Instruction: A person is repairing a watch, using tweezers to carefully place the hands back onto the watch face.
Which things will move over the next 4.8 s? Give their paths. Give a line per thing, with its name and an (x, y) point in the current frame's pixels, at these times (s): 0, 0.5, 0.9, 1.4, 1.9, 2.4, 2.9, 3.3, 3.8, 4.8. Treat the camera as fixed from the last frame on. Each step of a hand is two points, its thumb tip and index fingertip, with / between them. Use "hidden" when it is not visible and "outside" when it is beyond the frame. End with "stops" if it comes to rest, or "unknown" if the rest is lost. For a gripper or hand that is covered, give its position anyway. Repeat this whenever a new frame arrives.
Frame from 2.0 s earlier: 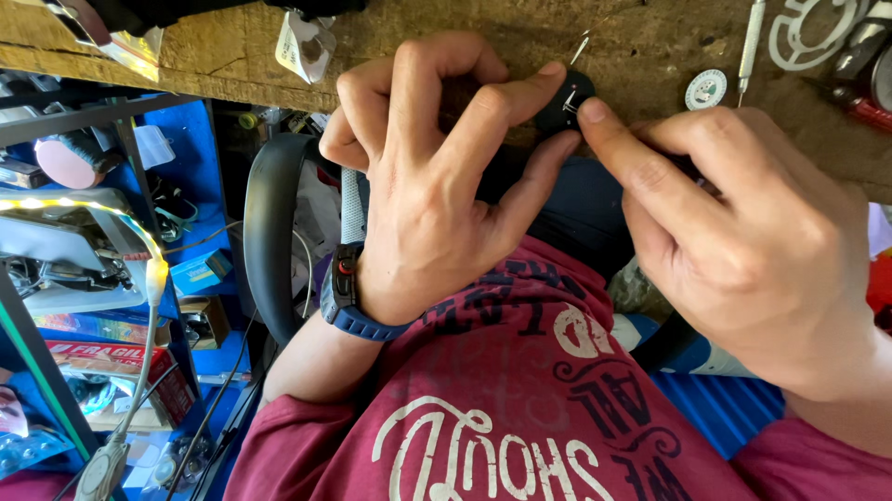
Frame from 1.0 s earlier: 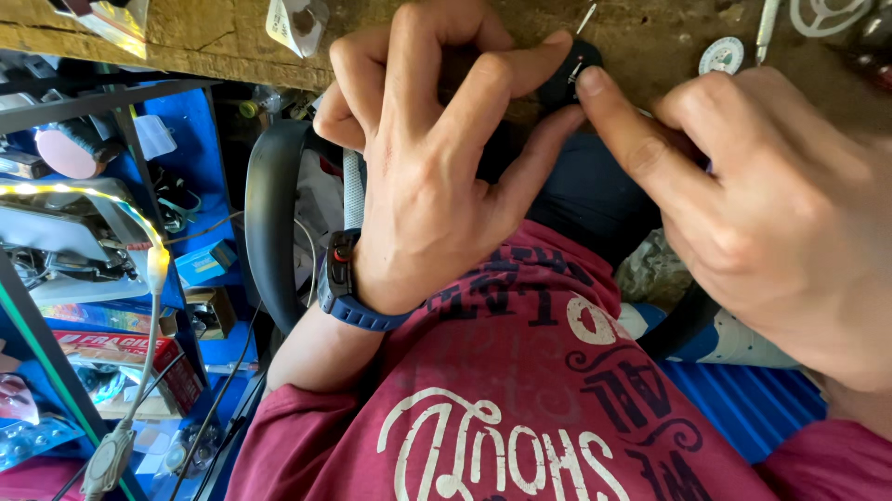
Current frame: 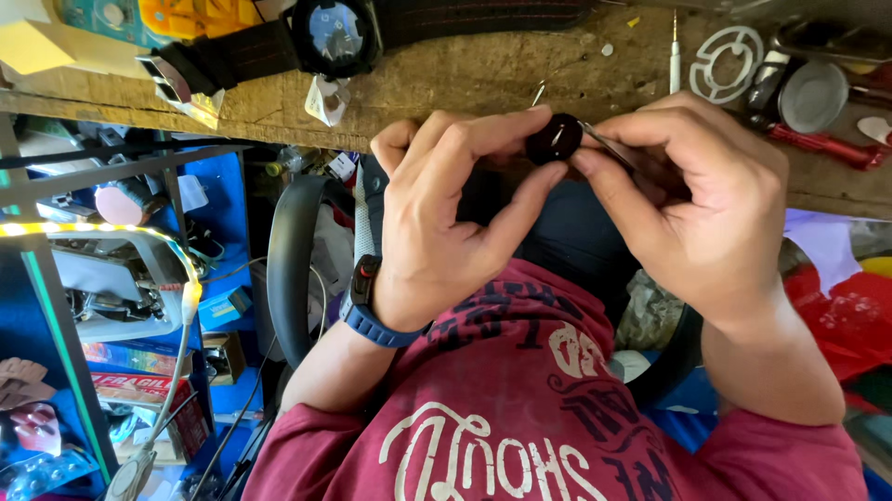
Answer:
round black watch dial: (555, 138) (567, 153) (571, 157) (542, 138) (538, 139) (535, 140) (531, 142) (534, 143) (533, 142) (548, 152)
metal tweezers: (623, 159) (645, 164) (654, 178) (654, 147) (657, 156) (689, 158) (579, 157) (557, 153) (553, 153) (726, 199)
tiny silver watch hand: (556, 135) (568, 153) (573, 155) (547, 137) (542, 137) (537, 137) (533, 137) (535, 136) hidden hidden
left hand: (555, 166)/(545, 121) (569, 183)/(548, 140) (579, 190)/(554, 141) (543, 158)/(536, 123) (548, 156)/(552, 110) (575, 147)/(589, 99) (537, 166)/(522, 128) (540, 165)/(533, 127) (540, 165)/(533, 144) (563, 145)/(575, 137)
right hand: (581, 142)/(599, 139) (594, 175)/(620, 149) (601, 172)/(631, 162) (627, 147)/(638, 117) (630, 140)/(618, 120) (667, 140)/(659, 121) (600, 163)/(594, 150) (586, 151)/(578, 157) (579, 149)/(570, 155) (649, 172)/(647, 162)

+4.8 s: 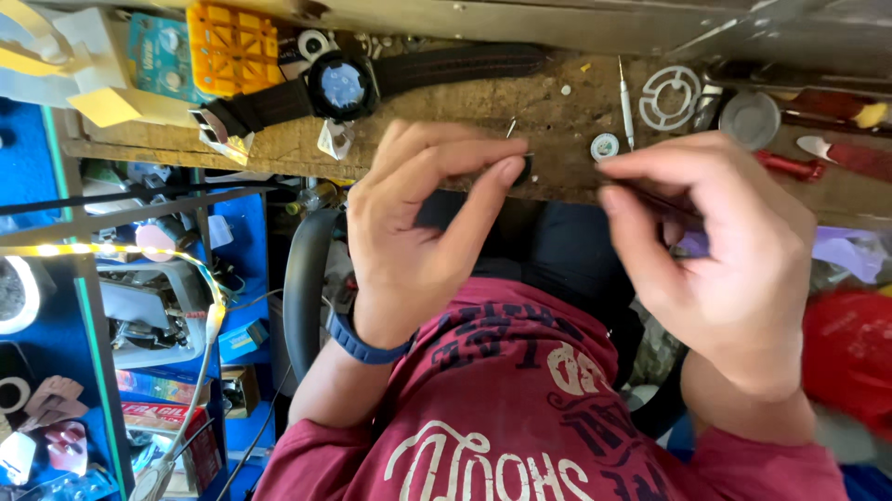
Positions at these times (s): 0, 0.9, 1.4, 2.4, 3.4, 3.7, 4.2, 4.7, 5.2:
metal tweezers: (661, 203) (719, 280) (687, 244) (699, 266) (706, 284) (696, 286) (684, 285) (690, 284) (692, 287)
tiny silver watch hand: hidden (646, 278) (640, 282) (629, 292) (628, 302) (622, 308) hidden hidden hidden
left hand: (517, 163)/(524, 155) (627, 297)/(639, 282) (596, 337)/(598, 325) (618, 332)/(623, 318) (616, 327)/(617, 318) (612, 333)/(608, 327) (607, 326)/(599, 334) (614, 330)/(608, 333) (612, 335)/(603, 336)
right hand: (597, 185)/(594, 176) (655, 265)/(674, 261) (642, 247)/(648, 240) (634, 272)/(655, 264) (648, 282)/(664, 281) (645, 287)/(652, 281) (638, 290)/(644, 283) (639, 290)/(649, 285) (641, 293)/(651, 289)

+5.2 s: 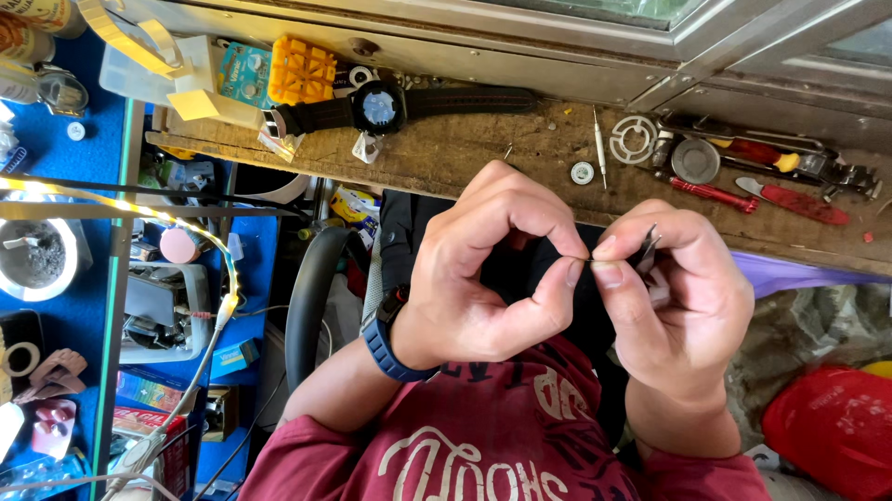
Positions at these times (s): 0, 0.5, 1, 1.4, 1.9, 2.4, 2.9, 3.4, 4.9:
metal tweezers: (645, 250) (642, 250) (646, 249) (648, 251) (643, 251) (640, 250) (667, 235) (653, 244) (668, 245)
left hand: (579, 258)/(573, 256) (579, 256)/(569, 257) (583, 259)/(577, 258) (577, 260)/(573, 254) (579, 260)/(573, 254) (577, 261)/(573, 256) (578, 249)/(576, 244) (594, 244)/(581, 245) (589, 215)/(587, 217)
right hand: (608, 256)/(616, 255) (607, 255)/(614, 254) (608, 254)/(616, 253) (607, 257)/(620, 258) (607, 257)/(615, 257) (603, 260)/(615, 256) (625, 248)/(630, 247) (613, 248)/(623, 244) (602, 209)/(618, 205)

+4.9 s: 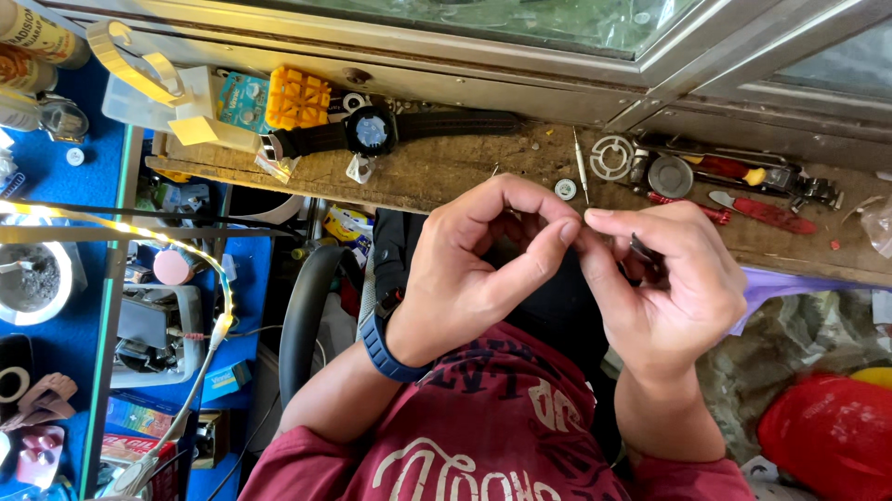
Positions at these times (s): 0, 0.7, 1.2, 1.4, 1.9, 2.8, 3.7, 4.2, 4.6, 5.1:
metal tweezers: (645, 255) (641, 238) (646, 241) (645, 245) (653, 255) (666, 274) (668, 280) (670, 286) (660, 296) (661, 297)
left hand: (570, 228)/(569, 229) (570, 233)/(573, 224) (567, 235)/(567, 232) (572, 242)/(574, 235) (589, 257)/(589, 244) (596, 264)/(592, 259) (605, 275)/(599, 265) (605, 278)/(601, 268) stops
right hand: (583, 223)/(598, 219) (587, 222)/(605, 223) (602, 237)/(613, 230) (599, 242)/(612, 233) (611, 247)/(623, 245) (614, 256)/(629, 257) (609, 268)/(630, 264) (613, 273)/(633, 265) (614, 283)/(631, 270) (614, 281)/(627, 267)

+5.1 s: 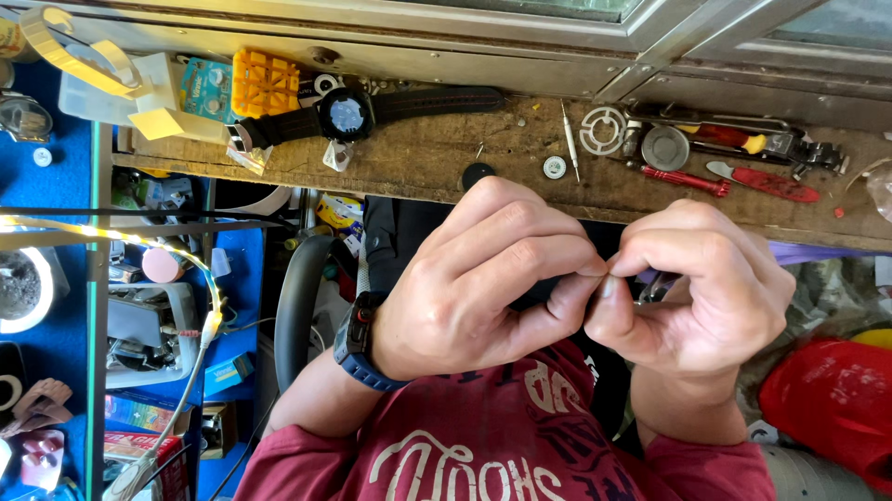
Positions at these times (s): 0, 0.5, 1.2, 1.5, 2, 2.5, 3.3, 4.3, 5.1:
metal tweezers: (655, 285) (652, 284) (622, 283) (619, 282) (616, 280) (626, 270) (666, 251) (648, 174) (600, 235)
tiny silver watch hand: hidden hidden (606, 286) (608, 286) (605, 284) (607, 278) (610, 269) hidden (568, 221)
left hand: (594, 274)/(595, 259) (594, 281)/(597, 262) (595, 290)/(591, 279) (598, 291)/(592, 279) (595, 291)/(593, 279) (585, 273)/(580, 261) (578, 293)/(589, 270) (555, 192)/(556, 188) (552, 228)/(544, 221)
right hand: (604, 271)/(619, 254) (612, 268)/(624, 263) (615, 284)/(613, 262) (612, 287)/(613, 263) (608, 282)/(608, 264) (622, 277)/(634, 254) (628, 278)/(623, 257) (637, 195)/(606, 158) (596, 243)/(593, 210)

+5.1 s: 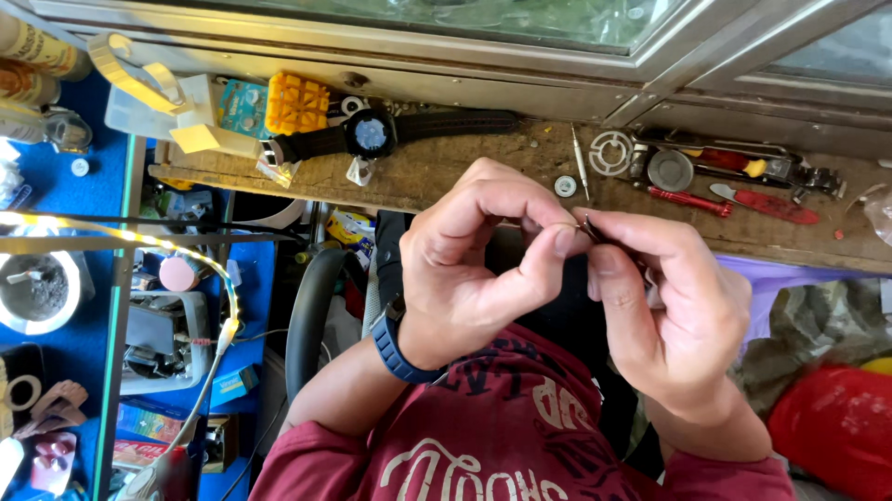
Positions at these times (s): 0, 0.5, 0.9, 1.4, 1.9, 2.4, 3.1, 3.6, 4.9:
metal tweezers: (608, 242) (564, 250) (581, 250) (696, 270) (707, 278) (680, 270) (662, 259) (643, 263) (656, 293)
tiny silver watch hand: (578, 227) (537, 241) (561, 240) hidden hidden hidden hidden (621, 244) (643, 300)
left hand: (565, 230)/(558, 224) (523, 254)/(511, 251) (546, 251)/(531, 256) (689, 272)/(692, 256) (713, 276)/(705, 279) (679, 272)/(668, 274) (623, 261)/(626, 244) (602, 260)/(609, 242) (626, 312)/(622, 290)
right hand: (604, 249)/(601, 219) (576, 262)/(569, 233) (595, 260)/(587, 241) (717, 284)/(699, 274) (728, 287)/(707, 280) (699, 279)/(681, 276) (664, 273)/(660, 254) (646, 270)/(642, 247) (665, 296)/(648, 271)

